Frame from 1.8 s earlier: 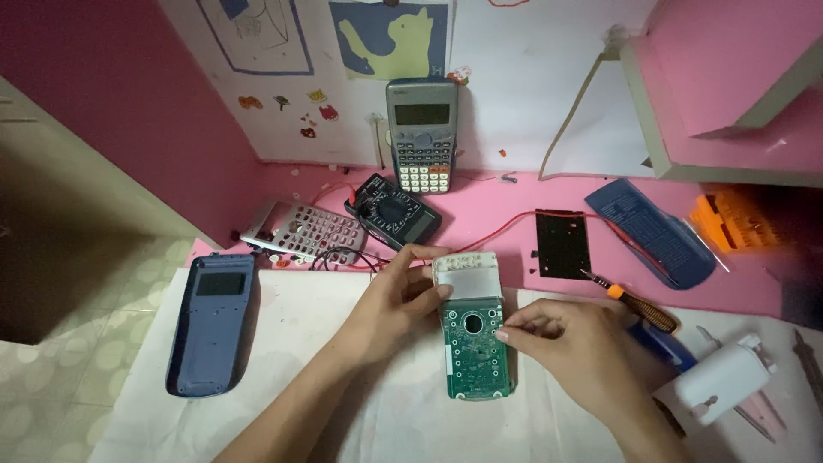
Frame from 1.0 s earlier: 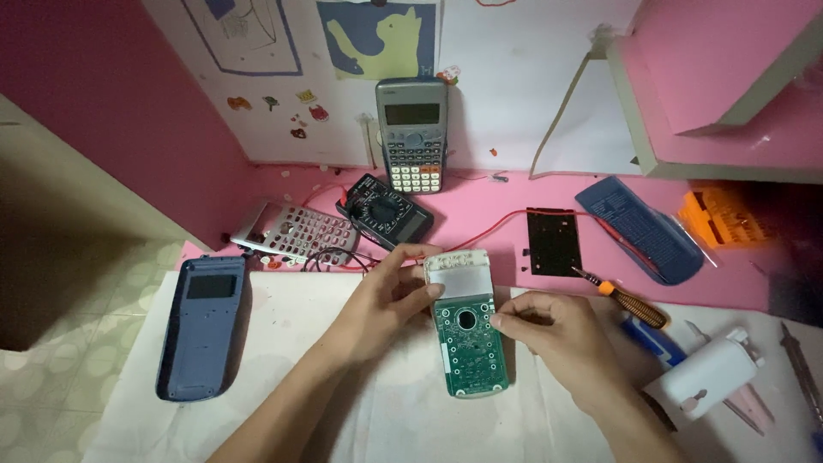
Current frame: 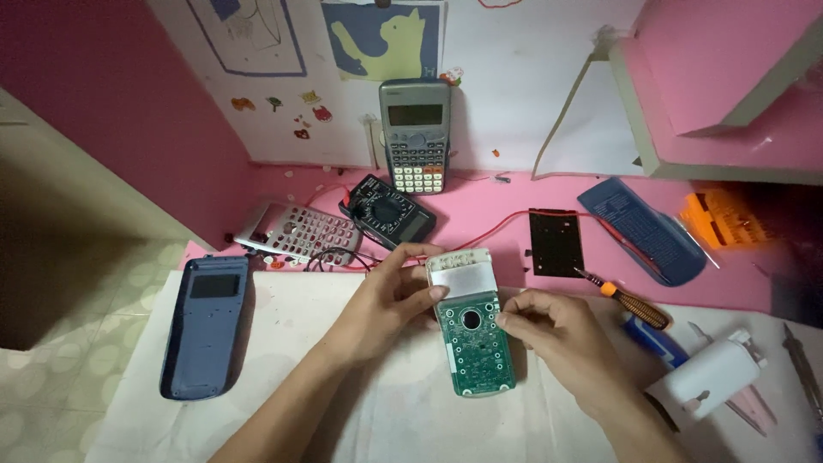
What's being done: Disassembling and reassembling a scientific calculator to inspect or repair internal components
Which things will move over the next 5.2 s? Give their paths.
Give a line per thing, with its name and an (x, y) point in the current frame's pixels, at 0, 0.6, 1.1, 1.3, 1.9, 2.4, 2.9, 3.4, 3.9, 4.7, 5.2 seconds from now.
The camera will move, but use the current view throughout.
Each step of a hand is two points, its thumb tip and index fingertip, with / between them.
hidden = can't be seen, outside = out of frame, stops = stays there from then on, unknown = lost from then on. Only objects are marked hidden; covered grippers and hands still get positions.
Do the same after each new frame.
green circuit board with display: (476, 338) (476, 340) (474, 344) (495, 341) (628, 288) (649, 301) stops
green circuit board with black underside: (556, 243) (556, 243) (556, 243) (556, 243) (556, 243) (556, 243) (556, 243) (557, 240) (576, 247) (519, 267) (481, 309)
left hand: (444, 290)/(444, 260) (443, 290)/(442, 261) (444, 289)/(443, 262) (444, 288)/(443, 260) (445, 291)/(444, 263) (445, 291)/(444, 262) (456, 294)/(457, 255) (454, 294)/(456, 261) (446, 289)/(447, 261) (437, 284)/(448, 242) (436, 277)/(448, 243)
right hand: (498, 319)/(497, 324) (500, 317)/(501, 307) (497, 317)/(514, 307) (519, 312)/(538, 299) (656, 267)/(665, 253) (662, 285)/(668, 276) (559, 266)/(576, 247) (549, 254)/(564, 247) (622, 243)/(616, 240) (531, 308)/(518, 270) (507, 325)/(501, 306)

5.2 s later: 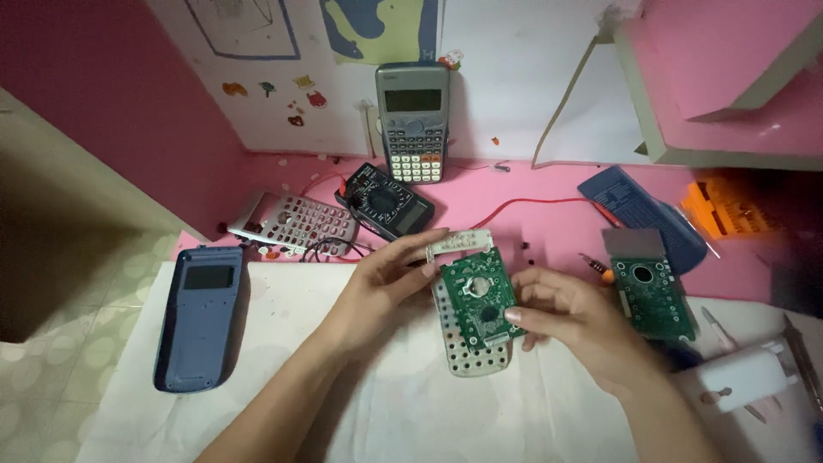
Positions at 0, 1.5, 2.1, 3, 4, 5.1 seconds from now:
green circuit board with black underside: (482, 300) (475, 321) (478, 324) (477, 321) (507, 291) (501, 298)
left hand: (436, 267)/(449, 233) (437, 292)/(440, 221) (437, 296)/(440, 223) (439, 293)/(439, 219) (431, 266)/(438, 222) (429, 264)/(435, 222)
right hand: (508, 317)/(502, 297) (503, 327)/(506, 325) (505, 328)/(509, 324) (505, 326)/(513, 319) (539, 312)/(539, 227) (519, 291)/(517, 266)

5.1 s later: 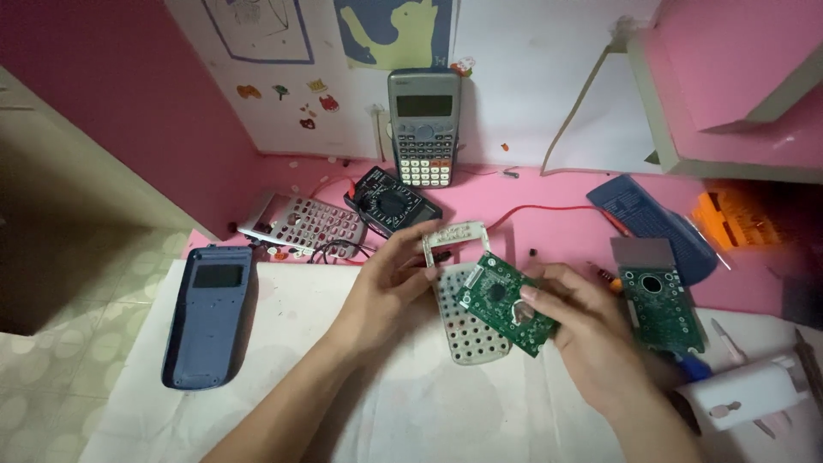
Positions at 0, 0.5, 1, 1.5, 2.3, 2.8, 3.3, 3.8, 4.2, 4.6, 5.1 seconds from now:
green circuit board with black underside: (508, 304) (495, 307) (490, 310) (489, 311) (490, 314) (489, 315) (488, 316) (486, 316) (484, 315) (485, 317) (488, 321)
left hand: (437, 267)/(443, 225) (440, 272)/(435, 224) (441, 272)/(439, 225) (443, 274)/(441, 227) (449, 285)/(440, 231) (449, 285)/(440, 234) (450, 287)/(441, 234) (451, 280)/(443, 231) (469, 339)/(445, 216) (469, 344)/(462, 233) (490, 338)/(476, 258)
right hand: (527, 297)/(525, 271) (515, 308)/(514, 292) (506, 308)/(506, 292) (508, 309)/(509, 290) (508, 312)/(514, 300) (505, 315)/(514, 293) (504, 315)/(514, 302) (504, 317)/(510, 307) (502, 318)/(510, 308) (502, 321)/(515, 314) (533, 266)/(541, 255)

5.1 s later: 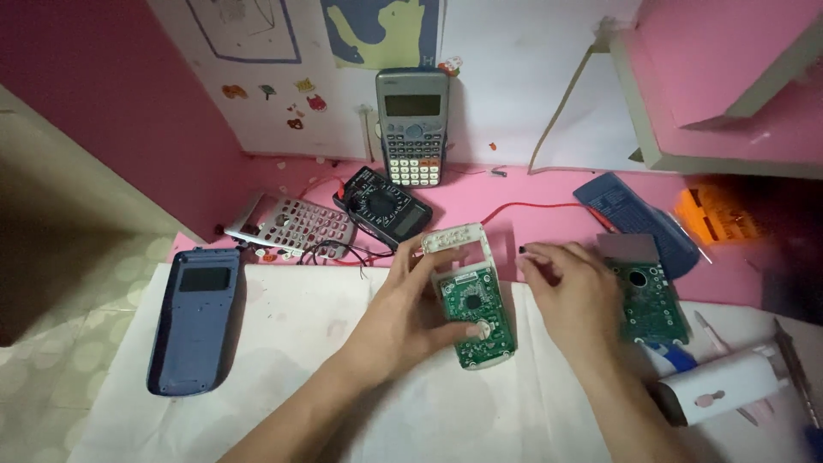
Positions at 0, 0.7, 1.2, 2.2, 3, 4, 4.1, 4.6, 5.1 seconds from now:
white calculator front housing: (469, 296) (466, 301) (471, 297) (473, 299) (472, 307) (477, 305) (479, 310) (489, 351) (481, 382)
green circuit board with black underside: (478, 316) (476, 321) (480, 317) (481, 321) (474, 329) (478, 329) (481, 333) (486, 372) (481, 406)
small black component: (522, 250) (542, 246) (529, 255) hidden hidden hidden hidden hidden hidden
left hand: (480, 334)/(465, 254) (475, 340)/(464, 256) (478, 338)/(468, 261) (478, 337)/(479, 276) (467, 348)/(474, 290) (464, 352)/(475, 271) (467, 359)/(476, 265) (472, 398)/(479, 270) (246, 303)/(195, 250)
right hand: (521, 261)/(529, 251) (550, 246)/(538, 249) (537, 254)/(532, 265) (521, 317)/(528, 322) (518, 318)/(517, 321) (494, 312)/(507, 312) (498, 305)/(501, 267) (516, 286)/(513, 282) (508, 296)/(517, 329)

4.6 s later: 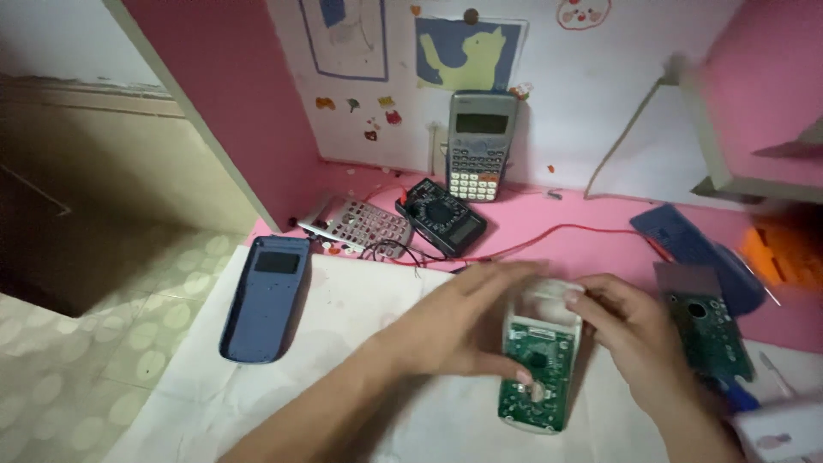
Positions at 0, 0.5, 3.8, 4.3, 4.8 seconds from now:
white calculator front housing: (541, 354) (536, 392) hidden hidden (513, 389)
green circuit board with black underside: (538, 374) (538, 417) hidden hidden (517, 425)
blue calculator back cover: (266, 298) (280, 288) hidden hidden outside
left hand: (527, 388)/(543, 268) (325, 276)/(289, 226) unknown
right hand: (569, 299)/(567, 295) (562, 307)/(568, 341) unknown

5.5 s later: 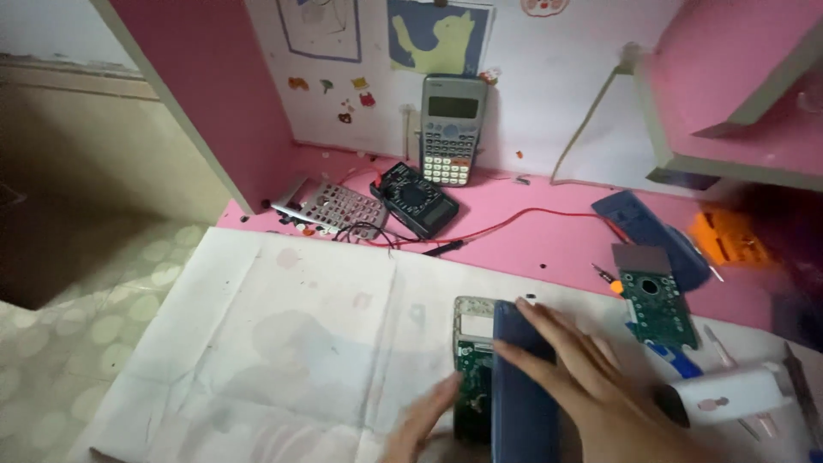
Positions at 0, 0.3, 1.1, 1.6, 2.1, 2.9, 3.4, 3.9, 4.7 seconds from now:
blue calculator back cover: (523, 383) (493, 369) (488, 365) (487, 372) (484, 370) (484, 368) (488, 364) (488, 361) (494, 375)
white handheld device with dark end: (721, 397) (721, 397) (721, 397) (721, 397) (721, 397) (721, 397) (721, 397) (721, 397) (796, 382)
left hand: (473, 409)/(473, 406) (441, 410)/(448, 388) (452, 412)/(459, 398) (460, 428)/(454, 391) (456, 424)/(453, 394) (477, 423)/(464, 388) (530, 423)/(553, 340) (533, 429)/(554, 336) (482, 303)/(491, 287)
right hand: outside/(494, 348) (490, 450)/(458, 331) (490, 413)/(457, 329) (478, 460)/(454, 331) (481, 460)/(451, 334) outside/(471, 311) (632, 322)/(565, 257) (606, 317)/(576, 272) (768, 453)/(722, 423)

